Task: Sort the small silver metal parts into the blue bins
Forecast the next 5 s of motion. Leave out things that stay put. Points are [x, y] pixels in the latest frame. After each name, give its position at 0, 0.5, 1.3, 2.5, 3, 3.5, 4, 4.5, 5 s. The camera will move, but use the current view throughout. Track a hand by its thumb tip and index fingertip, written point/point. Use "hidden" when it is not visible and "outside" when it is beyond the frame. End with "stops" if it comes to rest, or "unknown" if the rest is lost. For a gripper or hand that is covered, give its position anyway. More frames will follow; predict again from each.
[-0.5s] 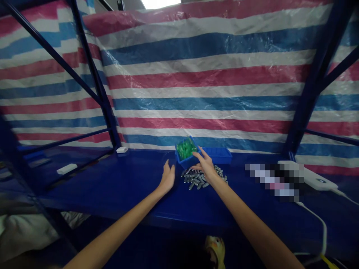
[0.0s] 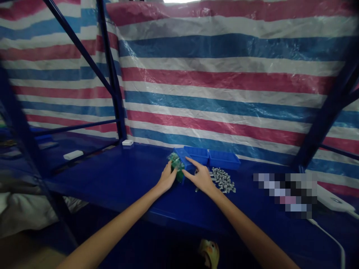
blue plastic bin: [183, 160] [181, 156] [194, 149] [171, 148] stops
bunch of green plastic packets: [176, 166] [174, 171] [170, 179] [178, 179] stops
right hand: [184, 171]/[186, 157] [182, 173]/[182, 159] [200, 157]/[204, 147] [221, 161]/[220, 156] [220, 161]/[218, 157] [221, 161]/[218, 157] [219, 161]/[217, 157] stops

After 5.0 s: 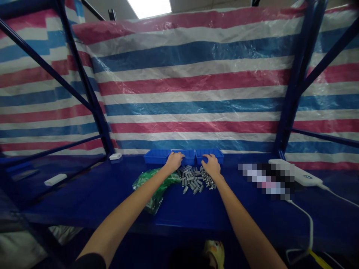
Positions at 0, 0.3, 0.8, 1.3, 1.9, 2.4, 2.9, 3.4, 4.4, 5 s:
bunch of green plastic packets: [155, 188] [155, 188] [151, 180] stops
left hand: [182, 159]/[185, 157] [186, 191]/[189, 172] [168, 189]/[171, 172] [209, 187]/[207, 184] [216, 178]/[214, 180] [200, 155]/[200, 154] [200, 154]/[199, 153] [206, 173]/[206, 167] [200, 155]/[201, 154] [202, 160]/[201, 159]
right hand: [203, 161]/[203, 156] [202, 162]/[204, 162] [202, 168]/[210, 167] [204, 171]/[205, 168] [205, 166]/[205, 166] [200, 153]/[199, 151] [200, 152]/[198, 153] [207, 152]/[207, 151] [200, 154]/[196, 158] [202, 155]/[203, 156]

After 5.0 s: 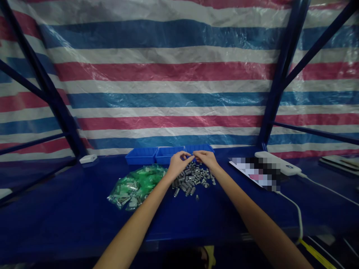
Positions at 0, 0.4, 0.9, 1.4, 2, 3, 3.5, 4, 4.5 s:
small silver metal part: [197, 197] [199, 197] [202, 171] [189, 157] [191, 154] hidden hidden hidden hidden
small silver metal part: hidden hidden hidden hidden hidden hidden [215, 185] [191, 153] [196, 152]
left hand: [194, 158]/[193, 157] [199, 199]/[203, 189] [203, 174]/[203, 172] [190, 158]/[189, 158] [190, 156]/[190, 156] [215, 185]/[215, 181] [218, 187]/[217, 186] [190, 156]/[191, 154] [197, 162]/[193, 155]
right hand: [193, 153]/[194, 154] [196, 148]/[196, 143] [196, 147]/[194, 147] [190, 156]/[189, 157] [191, 154]/[191, 155] [198, 147]/[196, 147] [199, 148]/[198, 148] [191, 152]/[189, 156] [195, 151]/[195, 153]

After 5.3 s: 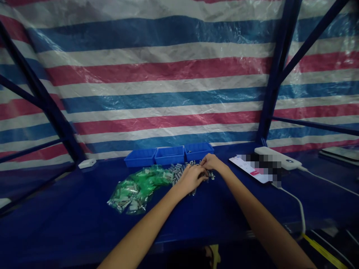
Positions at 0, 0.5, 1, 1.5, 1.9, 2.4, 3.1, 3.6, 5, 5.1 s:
left hand: [208, 178]/[207, 176] [195, 162]/[193, 161] [187, 154]/[189, 154] [196, 159]/[195, 158] [213, 185]/[211, 181] [210, 178]/[208, 176] [203, 169]/[202, 170] [191, 158]/[191, 160] [202, 165]/[198, 169] [207, 174]/[202, 173]
right hand: [203, 169]/[201, 167] [193, 157]/[193, 154] [189, 155]/[186, 153] [195, 150]/[191, 152] [198, 157]/[196, 157] [201, 166]/[211, 172] [200, 168]/[201, 170] [191, 155]/[194, 159] [195, 148]/[193, 143] [195, 149]/[193, 145]

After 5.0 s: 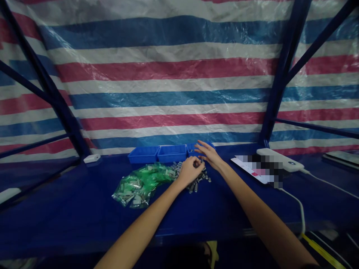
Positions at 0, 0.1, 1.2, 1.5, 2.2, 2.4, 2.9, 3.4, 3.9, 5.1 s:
left hand: [204, 164]/[201, 167] [209, 172]/[204, 171] [191, 152]/[191, 158] [189, 152]/[190, 155] [190, 154]/[192, 159] [196, 158]/[196, 161] [212, 180]/[212, 178] [209, 177]/[208, 177] [189, 151]/[188, 154] [202, 170]/[202, 169]
right hand: [197, 147]/[196, 142] [198, 148]/[196, 144] [193, 154]/[191, 153] [190, 156]/[191, 155] [196, 148]/[195, 143] [197, 152]/[196, 152] [202, 163]/[200, 161] [201, 164]/[200, 163] [194, 148]/[190, 154] [201, 166]/[199, 160]

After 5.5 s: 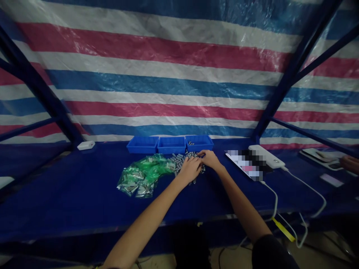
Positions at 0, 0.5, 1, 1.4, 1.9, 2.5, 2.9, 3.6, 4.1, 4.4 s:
left hand: [201, 166]/[202, 166] [199, 162]/[199, 162] [193, 160]/[194, 159] [194, 160]/[195, 160] [192, 158]/[192, 158] [190, 157]/[190, 158] [191, 157]/[191, 157] [192, 148]/[190, 153] stops
right hand: [199, 159]/[197, 156] [198, 159]/[197, 157] [197, 162]/[194, 159] [198, 160]/[196, 154] [198, 157]/[196, 150] [195, 158]/[195, 154] [196, 157]/[195, 155] [192, 151]/[191, 148] stops

